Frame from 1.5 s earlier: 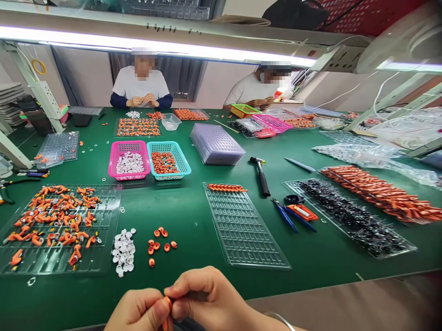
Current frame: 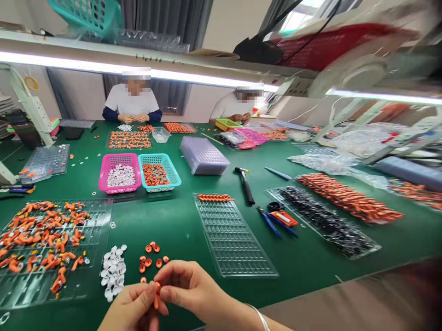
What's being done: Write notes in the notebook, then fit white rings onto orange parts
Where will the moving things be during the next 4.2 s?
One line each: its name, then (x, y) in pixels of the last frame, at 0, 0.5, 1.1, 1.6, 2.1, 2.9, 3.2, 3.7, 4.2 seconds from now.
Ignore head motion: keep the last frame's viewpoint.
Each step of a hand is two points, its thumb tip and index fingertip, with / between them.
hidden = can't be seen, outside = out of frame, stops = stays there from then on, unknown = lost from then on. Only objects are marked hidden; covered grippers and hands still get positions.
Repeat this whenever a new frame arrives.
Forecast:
orange earphone with fitted cap: (157, 294) (198, 193) (197, 198) stops
orange ear-hook body with wired parts: hidden hidden hidden hidden (90, 234) (125, 230) (150, 230) (165, 233) (170, 262)
orange ear-hook body with wired parts: hidden hidden hidden hidden (97, 242) (123, 235) (127, 232) (133, 226) (138, 221)
orange ear-hook body with yellow tip: hidden hidden hidden hidden (104, 245) (139, 236) (151, 233) (153, 230) (156, 227)
right hand: (156, 293)/(153, 288) (194, 191)/(194, 185) (166, 235)/(158, 235) (153, 255)/(144, 258) (143, 272)/(133, 275) (140, 232)/(140, 231) (151, 228)/(154, 226) (163, 229)/(163, 228) (178, 261)/(172, 259)

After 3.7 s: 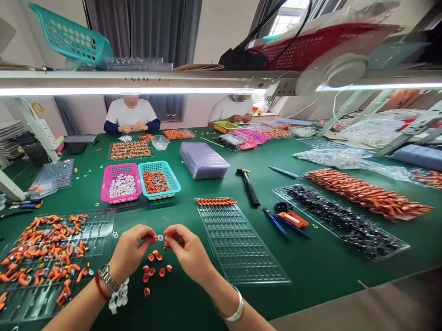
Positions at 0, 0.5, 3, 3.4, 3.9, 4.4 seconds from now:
orange ear-hook body with wired parts: (166, 242) (170, 271) (165, 316) outside outside (181, 319)
left hand: (153, 238)/(157, 240) (167, 271)/(169, 261) (158, 315)/(162, 324) outside outside unknown
right hand: (164, 238)/(165, 236) (178, 269)/(171, 268) (171, 316)/(161, 319) outside outside (180, 314)/(177, 322)

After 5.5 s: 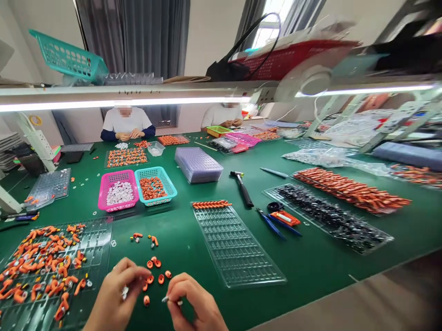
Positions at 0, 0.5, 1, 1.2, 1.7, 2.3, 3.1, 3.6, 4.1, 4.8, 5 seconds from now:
orange ear-hook body with wired parts: (174, 301) (177, 299) (181, 298) (178, 304) (183, 305) (178, 311) (176, 311) (172, 312) (169, 308) (179, 294) (183, 288)
small white ring cap: hidden hidden (160, 298) (163, 304) (167, 302) (161, 310) (161, 312) (160, 316) (159, 304) (170, 297) (174, 290)

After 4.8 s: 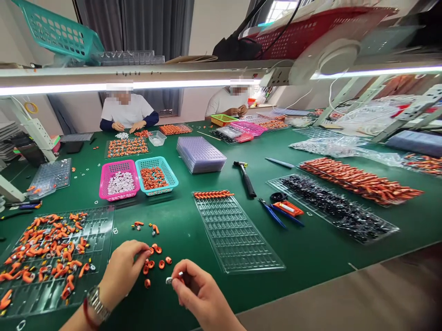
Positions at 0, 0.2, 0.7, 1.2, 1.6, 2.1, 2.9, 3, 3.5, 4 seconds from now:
orange ear-hook body with wired parts: (178, 278) (183, 273) (175, 272) (169, 289) (170, 290) (166, 291) (165, 292) (165, 292) (164, 288) (163, 295)
small white ring cap: (169, 280) (173, 274) (167, 274) (157, 289) (157, 289) (157, 296) hidden hidden hidden hidden
small orange cap: hidden hidden (155, 268) (154, 287) (155, 289) (155, 296) (158, 296) (158, 296) (158, 291) (161, 295)
left hand: (150, 254)/(153, 258) (153, 250)/(153, 255) (152, 270)/(158, 266) (155, 295)/(155, 289) (155, 295)/(154, 288) (154, 304)/(156, 296) (155, 302)/(158, 295) (155, 302)/(158, 295) (155, 297)/(158, 285) (164, 301)/(164, 289)
right hand: (170, 279)/(174, 287) (175, 273)/(179, 279) (170, 272)/(171, 278) (166, 290)/(165, 296) (167, 289)/(165, 296) (159, 295)/(163, 294) (156, 291)/(159, 297) (156, 291)/(160, 297) (159, 287)/(155, 291) (164, 292)/(160, 297)

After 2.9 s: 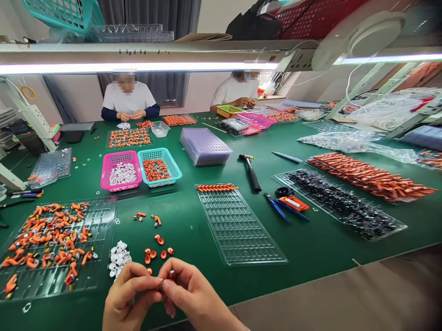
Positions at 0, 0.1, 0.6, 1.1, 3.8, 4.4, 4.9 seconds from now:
orange ear-hook body with wired parts: (168, 282) (168, 282) (166, 278) (166, 285) (169, 304) (174, 307) (169, 310)
small orange cap: (161, 286) (161, 286) (161, 281) (164, 285) (169, 286) (169, 292) (168, 295)
left hand: (158, 292)/(161, 285) (158, 291)/(161, 285) (157, 286)/(160, 275) (168, 291)/(167, 279) unknown
right hand: (159, 281)/(161, 287) (160, 281)/(162, 287) (162, 278)/(158, 280) (168, 283)/(163, 286) (175, 289)/(171, 286) (172, 298)/(173, 285) (171, 296)/(174, 283)

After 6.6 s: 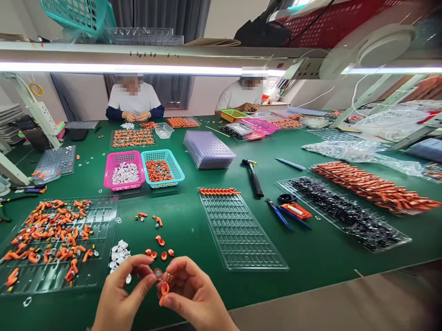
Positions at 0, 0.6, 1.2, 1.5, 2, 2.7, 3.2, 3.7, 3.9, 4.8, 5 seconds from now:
orange ear-hook body with wired parts: (164, 289) (161, 285) (163, 274) (165, 281) (167, 285) (166, 292) (165, 294) (164, 298) (161, 291) (161, 278) (160, 275)
small orange cap: (157, 274) (158, 284) (163, 276) (163, 281) (166, 285) (163, 283) (160, 284) (157, 284) (155, 284) (159, 277) (159, 274)
left hand: (153, 276)/(153, 267) (165, 285)/(166, 284) (161, 289)/(169, 284) (161, 286)/(164, 284) (162, 289)/(172, 292) (157, 284)/(166, 288) (155, 285)/(163, 298) (166, 287)/(160, 284) (160, 284)/(164, 276) (153, 278)/(160, 274) (152, 278)/(159, 274)
right hand: (162, 306)/(168, 278) (162, 288)/(164, 276) (160, 289)/(165, 257) (161, 289)/(170, 288) (160, 286)/(165, 285) (163, 284)/(168, 297) (167, 279)/(171, 300) (164, 280)/(170, 303) (168, 277)/(165, 293) (169, 279)/(162, 281) (169, 278)/(160, 278)

